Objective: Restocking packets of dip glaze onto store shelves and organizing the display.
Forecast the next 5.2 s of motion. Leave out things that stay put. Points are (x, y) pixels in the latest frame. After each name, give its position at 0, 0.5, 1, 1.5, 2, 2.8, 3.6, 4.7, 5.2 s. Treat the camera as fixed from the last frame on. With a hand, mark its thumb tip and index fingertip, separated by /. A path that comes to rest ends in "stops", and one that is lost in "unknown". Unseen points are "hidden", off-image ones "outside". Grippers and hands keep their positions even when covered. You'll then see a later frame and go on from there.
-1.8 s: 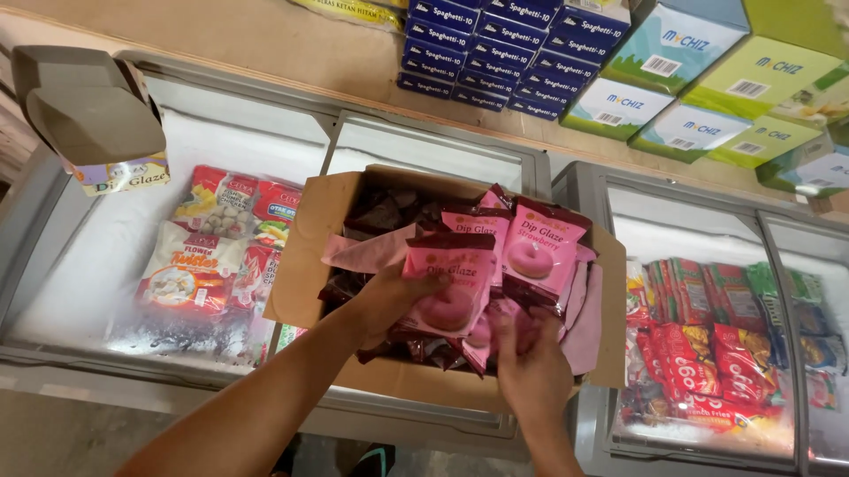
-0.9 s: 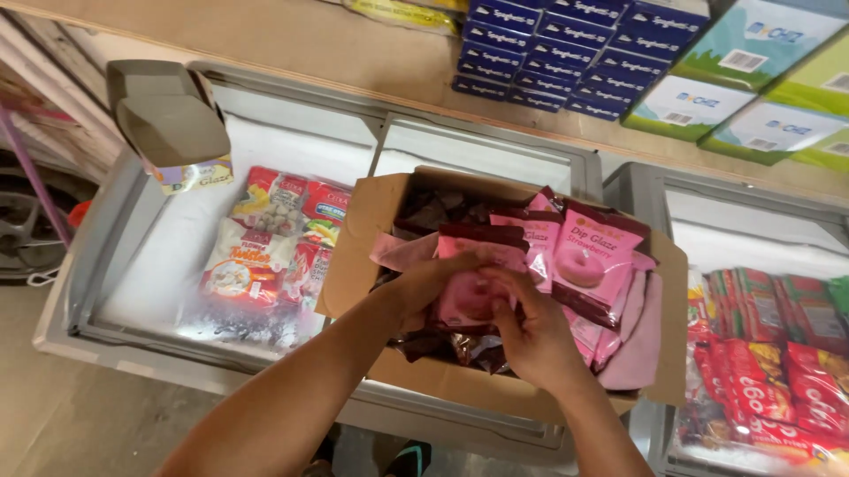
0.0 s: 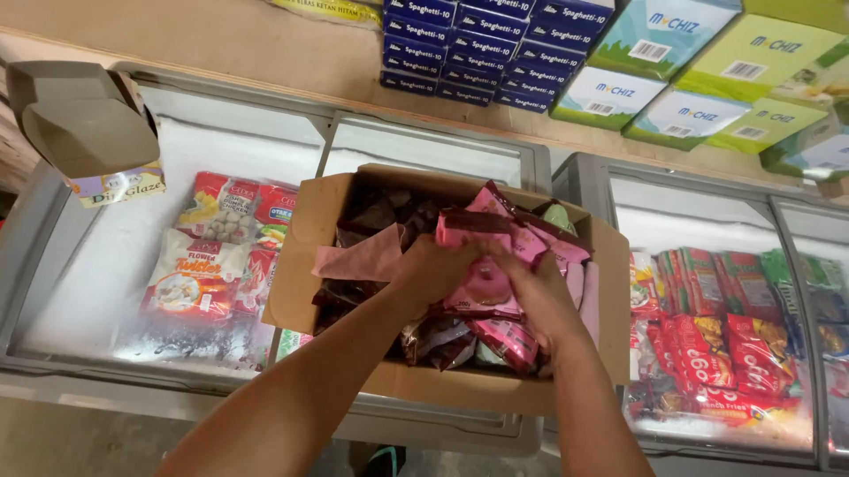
bunch of pink strawberry dip glaze packets: (480, 262) (477, 273) (514, 241) hidden hidden outside hidden hidden hidden
bunch of pink strawberry dip glaze packets: hidden hidden hidden hidden hidden hidden hidden (511, 264) (462, 251)
left hand: (482, 248)/(463, 257) (474, 260)/(448, 248) (500, 220)/(478, 208) outside unknown
right hand: (496, 246)/(543, 252) (483, 270)/(478, 258) (517, 235)/(529, 209) outside unknown

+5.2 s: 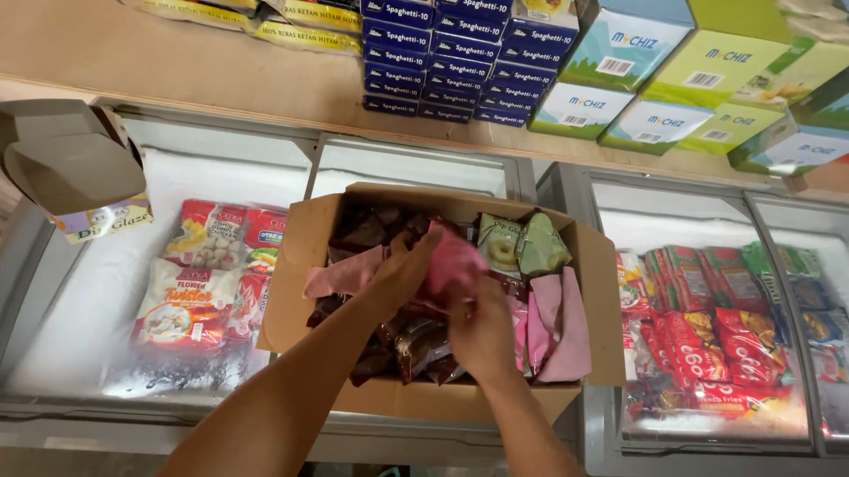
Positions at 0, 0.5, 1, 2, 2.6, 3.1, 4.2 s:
bunch of pink strawberry dip glaze packets: (448, 262) (439, 277) (450, 288) (445, 261) outside outside outside
left hand: (439, 250)/(421, 250) (441, 271)/(431, 277) (457, 284)/(434, 275) (435, 241)/(445, 245) outside outside outside
right hand: (459, 293)/(465, 268) (518, 308)/(516, 287) (527, 299)/(521, 291) (470, 261)/(475, 238) (639, 16)/outside outside outside

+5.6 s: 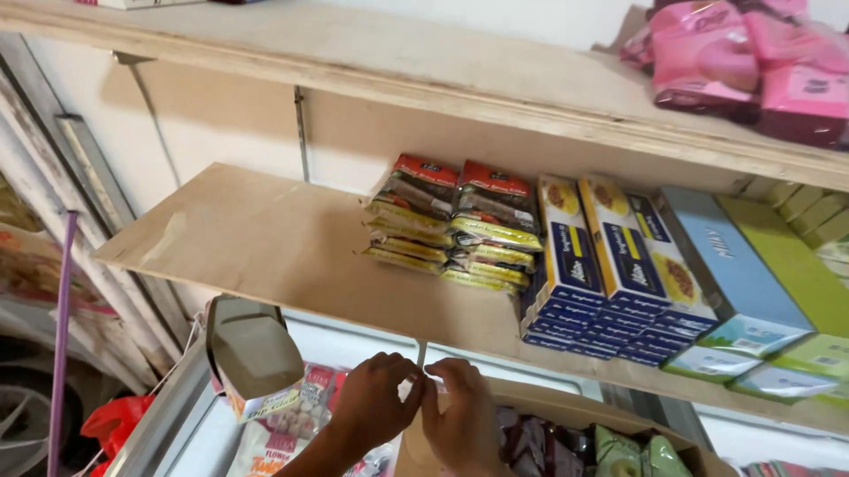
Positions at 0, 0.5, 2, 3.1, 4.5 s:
bunch of pink strawberry dip glaze packets: (710, 56) (710, 56) (710, 56) (725, 48) (738, 58)
purple and cream Plaza display box: (255, 355) (246, 350) (580, 70) (535, 63) (572, 95)
left hand: (424, 383)/(418, 379) (285, 396)/(286, 392) (496, 80)/(463, 28) (511, 84)/outside outside
right hand: (431, 381)/(434, 366) (327, 423)/(338, 408) outside/(644, 25) (695, 85)/(746, 23) outside

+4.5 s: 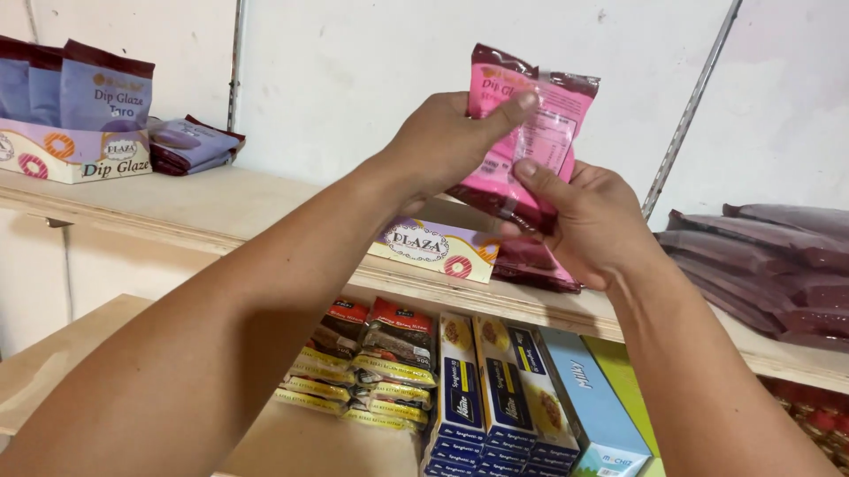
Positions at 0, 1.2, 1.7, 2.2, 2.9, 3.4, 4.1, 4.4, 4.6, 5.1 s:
pink strawberry dip glaze packet: (527, 139) (418, 118) (371, 115) (430, 107) (414, 105) (454, 110) (467, 115) (410, 140) (385, 132) (365, 101)
left hand: (532, 105)/(511, 129) (462, 190)/(456, 152) (445, 152)/(447, 152) (469, 160)/(476, 161) (473, 164)/(489, 160) (620, 153)/(567, 71) (510, 25)/(524, 53) (494, 76)/(452, 145) (510, 80)/(475, 105) (487, 43)/(456, 62)
right hand: (524, 165)/(516, 176) (488, 113)/(472, 146) (522, 216)/(543, 232) (486, 78)/(492, 113) (593, 37)/(605, 29) (579, 108)/(500, 43) (487, 85)/(467, 67) (495, 156)/(437, 128) (448, 157)/(420, 156) (427, 157)/(413, 158)

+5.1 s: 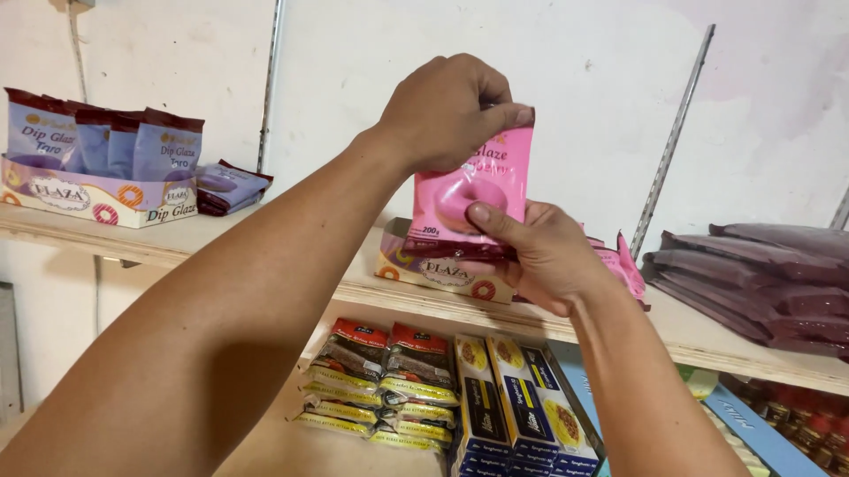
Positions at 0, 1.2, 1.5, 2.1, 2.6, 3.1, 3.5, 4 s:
pink strawberry dip glaze packet: (471, 183) (433, 222) (425, 220) stops
pink strawberry dip glaze packet: hidden hidden hidden (540, 268) (590, 238) (578, 217) (553, 238) (582, 227)
left hand: (530, 116)/(500, 128) (420, 265)/(404, 189) (412, 288)/(417, 245) (405, 276)/(405, 230) (440, 208)/(420, 174) (579, 279)/(587, 262) (561, 274)/(570, 255) (583, 221)/(565, 155)
right hand: (480, 206)/(463, 205) (461, 241)/(458, 228) (512, 219)/(503, 225) (537, 271)/(568, 289) (583, 225)/(587, 229) (558, 261)/(539, 219) (568, 226)/(551, 173) (658, 200)/(572, 169)

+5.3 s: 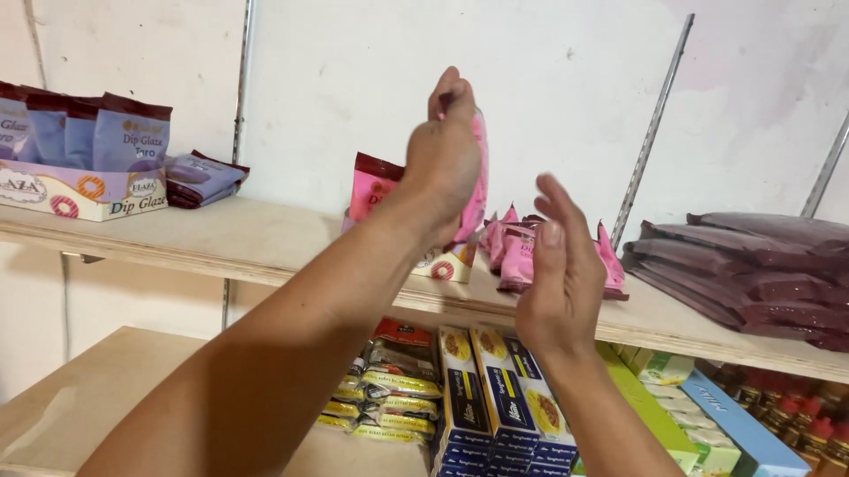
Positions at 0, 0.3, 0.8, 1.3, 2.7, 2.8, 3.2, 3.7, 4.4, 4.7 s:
purple and cream Plaza display box: (440, 261) (440, 261) (440, 261) (440, 261) (423, 253) (425, 253) (426, 252) (427, 251) (411, 254) (411, 254)
pink strawberry dip glaze packet: (375, 189) (375, 189) (375, 189) (398, 202) (407, 204) (407, 202) (407, 203) (409, 200) (393, 198) (391, 202)
pink strawberry dip glaze packet: (474, 179) (583, 144) (510, 123) (455, 167) hidden hidden (422, 164) (427, 169) (411, 161) (412, 173)
left hand: (460, 89)/(485, 138) (614, 49)/(533, 19) (512, 61)/(506, 74) (396, 227)/(378, 176) (411, 250)/(389, 202) (411, 249)/(393, 206) (412, 250)/(387, 201) (413, 246)/(385, 203) (398, 186)/(381, 187) (394, 222)/(391, 200)
right hand: (551, 227)/(547, 177) (555, 147)/(523, 160) (498, 161)/(496, 151) (462, 170)/(451, 164) (417, 153)/(406, 212) (431, 138)/(416, 200) (438, 184)/(436, 200) (422, 168)/(418, 210) (452, 111)/(400, 174) (401, 207)/(398, 201)

